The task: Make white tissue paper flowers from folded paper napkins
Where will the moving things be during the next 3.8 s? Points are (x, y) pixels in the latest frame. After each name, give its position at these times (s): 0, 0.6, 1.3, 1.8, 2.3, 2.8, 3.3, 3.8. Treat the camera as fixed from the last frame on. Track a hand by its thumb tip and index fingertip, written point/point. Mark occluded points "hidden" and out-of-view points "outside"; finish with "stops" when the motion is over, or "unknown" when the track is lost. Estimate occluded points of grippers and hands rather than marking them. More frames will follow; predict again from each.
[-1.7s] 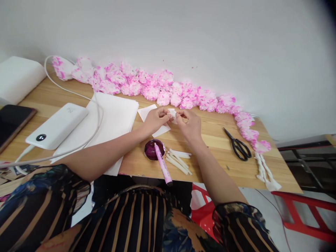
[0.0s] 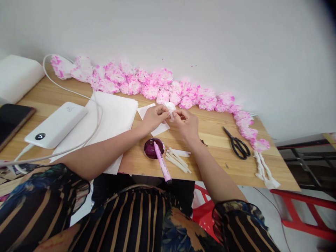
left hand: (169, 113)/(168, 115) (167, 113)/(166, 113) (171, 114)/(167, 117) (171, 112)/(167, 114) (172, 114)/(169, 117) (169, 106)/(164, 110) (169, 113)/(169, 114) (170, 111)/(172, 115)

